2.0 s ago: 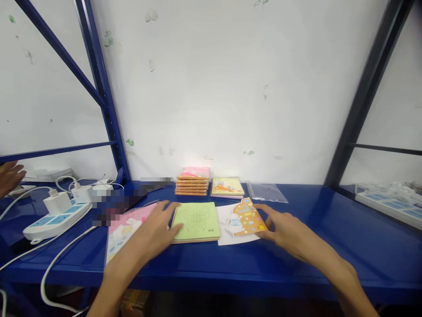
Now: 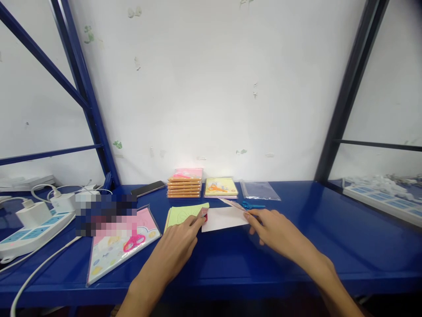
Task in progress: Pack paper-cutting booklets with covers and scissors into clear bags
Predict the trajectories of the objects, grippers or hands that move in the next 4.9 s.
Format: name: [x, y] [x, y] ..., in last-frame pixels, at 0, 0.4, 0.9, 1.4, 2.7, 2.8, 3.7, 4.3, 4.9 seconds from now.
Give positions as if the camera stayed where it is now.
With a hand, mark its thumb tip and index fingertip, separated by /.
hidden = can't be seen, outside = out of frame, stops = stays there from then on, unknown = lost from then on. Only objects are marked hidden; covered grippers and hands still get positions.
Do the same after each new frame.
green paper booklet: [185, 217] [201, 226] [216, 231] [220, 231] [213, 224] [213, 225] [210, 225] [181, 212] [182, 210]
orange rabbit cover: [228, 214] [229, 216] [231, 224] [228, 222] [234, 232] [232, 229] [228, 223] [204, 205] [203, 204]
clear plastic bag: [260, 190] [260, 190] [260, 190] [260, 190] [260, 190] [260, 190] [268, 187] [255, 199] [250, 209]
left hand: [191, 233]/[208, 218] [210, 246]/[233, 228] [209, 229]/[207, 233] [206, 228]/[203, 214] [224, 224]/[210, 207] [225, 226]/[211, 207] [218, 221]/[213, 210] [192, 206]/[181, 192] [189, 206]/[179, 189]
right hand: [247, 214]/[245, 222] [240, 219]/[239, 223] [236, 224]/[240, 215] [233, 227]/[234, 215] [230, 220]/[225, 206] [227, 215]/[225, 207] [273, 178]/[274, 184] [288, 190]/[276, 204] [261, 216]/[255, 220]

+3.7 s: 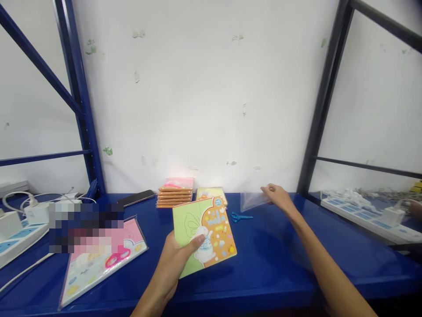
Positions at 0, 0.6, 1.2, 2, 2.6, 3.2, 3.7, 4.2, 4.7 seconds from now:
green paper booklet: [199, 236] [171, 222] [172, 221] [175, 227] [179, 220] [194, 209] [201, 244] [190, 235] [189, 234]
orange rabbit cover: [216, 233] [194, 215] [194, 214] [196, 225] [199, 222] [200, 231] [198, 263] [188, 250] [188, 248]
clear plastic bag: [255, 198] [242, 210] [236, 220] [242, 215] [239, 215] [213, 247] [201, 249] [190, 238] [189, 237]
blue scissors: [241, 217] [241, 217] [241, 217] [241, 217] [241, 217] hidden hidden [235, 219] [226, 215]
left hand: [207, 231]/[203, 221] [182, 217]/[172, 202] [179, 216]/[170, 199] [183, 222]/[179, 207] [184, 223]/[181, 213] [184, 223]/[143, 193] [189, 220]/[186, 219] [183, 215]/[180, 218] [184, 218]/[180, 216]
right hand: [260, 189]/[261, 195] [269, 202]/[259, 214] [246, 227]/[241, 231] [246, 227]/[242, 224] [243, 213]/[262, 181] [220, 228]/[214, 224] [218, 228]/[209, 215] [237, 222]/[244, 225] [232, 219]/[235, 221]

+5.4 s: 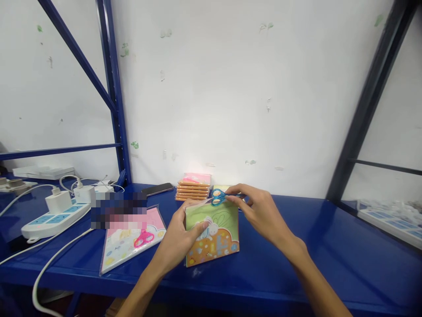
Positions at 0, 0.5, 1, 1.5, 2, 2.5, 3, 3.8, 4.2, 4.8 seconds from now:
green paper booklet: [212, 230] [213, 231] [212, 230] [212, 232] [222, 236] [224, 241] [224, 242] [195, 235] [195, 184] [194, 178]
orange rabbit cover: [211, 245] [212, 246] [211, 246] [212, 245] [219, 254] [221, 260] [221, 261] [199, 252] [199, 195] hidden
clear plastic bag: [212, 232] [213, 233] [212, 233] [212, 234] [222, 239] [224, 244] [224, 244] [195, 238] [195, 187] [194, 178]
blue scissors: [216, 198] [213, 213] [216, 224] [216, 243] [221, 253] [222, 257] [222, 259] [201, 245] [201, 192] hidden
left hand: [209, 217]/[208, 206] [209, 224]/[208, 207] [212, 225]/[207, 208] [209, 218]/[207, 209] [213, 215]/[203, 206] [211, 221]/[199, 222] [204, 214]/[199, 209] [185, 205]/[182, 198] [151, 190]/[148, 183] [127, 212]/[120, 213]
right hand: [229, 197]/[224, 197] [225, 204]/[219, 206] [226, 210]/[222, 214] [232, 207]/[227, 192] [243, 216]/[242, 217] [244, 218]/[245, 212] [243, 214]/[246, 208] [220, 236]/[212, 222] [216, 194]/[212, 189] [209, 179]/[212, 176]

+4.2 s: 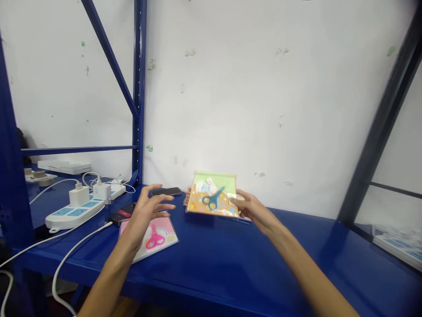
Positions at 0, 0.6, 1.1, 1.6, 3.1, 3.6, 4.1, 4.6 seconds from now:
bagged pink booklet kit with scissors: [152, 237] [152, 237] [180, 238] [185, 238] [192, 226] stops
green paper booklet: [214, 191] [205, 185] stops
clear plastic bag: [214, 194] [205, 185] stops
left hand: [171, 193]/[165, 186] [142, 212]/[134, 212] [159, 215]/[162, 214] [168, 219]/[168, 221] [179, 203]/[178, 201] [182, 208]/[179, 200] [179, 203]/[180, 196] [181, 203]/[182, 202]
right hand: [229, 203]/[224, 197] [219, 187]/[221, 184] [191, 215]/[195, 216] [197, 214]/[199, 212] [210, 207]/[211, 198] [211, 208]/[212, 208] [207, 207]/[217, 203] [207, 208]/[210, 210]

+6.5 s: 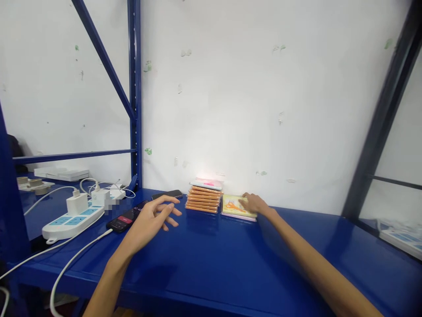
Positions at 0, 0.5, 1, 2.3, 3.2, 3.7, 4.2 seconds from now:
yellow rabbit cover: [237, 206] [251, 207] [264, 230] [248, 235] [230, 234] [223, 222] [246, 237]
yellow paper booklet: hidden hidden [252, 234] [235, 238] [222, 237] [216, 225] [240, 240]
orange scissors: [234, 207] [245, 209] [260, 239] [248, 243] [239, 240] [251, 241] [251, 241]
clear plastic bag: [237, 206] [251, 207] [269, 230] [261, 235] [275, 235] [321, 228] [321, 228]
left hand: [178, 201]/[179, 203] [189, 208]/[189, 211] [217, 224]/[217, 220] [225, 227]/[222, 232] [209, 231]/[206, 230] [204, 223]/[199, 219] [225, 238]/[222, 234]
right hand: [241, 200]/[243, 196] [252, 203]/[252, 203] [256, 212]/[249, 210] [253, 211]/[243, 224] [268, 218]/[262, 217] [288, 205]/[289, 208] [255, 225]/[250, 242]

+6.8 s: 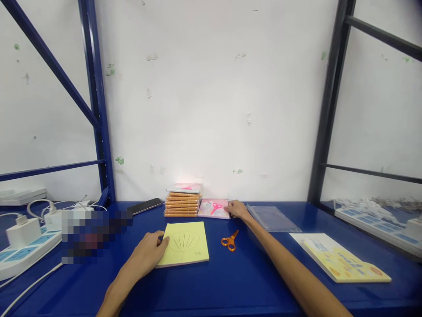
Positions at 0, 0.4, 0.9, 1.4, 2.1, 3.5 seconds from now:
pink booklet with pink scissors: [214, 209] [214, 208] [225, 200] [251, 254] [237, 241] [198, 226]
clear plastic bag: [214, 209] [213, 208] [224, 200] [245, 253] [234, 241] [271, 235]
left hand: [169, 236]/[168, 238] [169, 235]/[168, 236] [165, 231]/[162, 229] [219, 246]/[218, 243] [211, 241]/[212, 236] [180, 235]/[181, 222]
right hand: [226, 210]/[228, 208] [223, 209]/[226, 206] [229, 194]/[229, 194] [257, 224]/[264, 226] [255, 207]/[242, 216] [286, 213]/[291, 212]

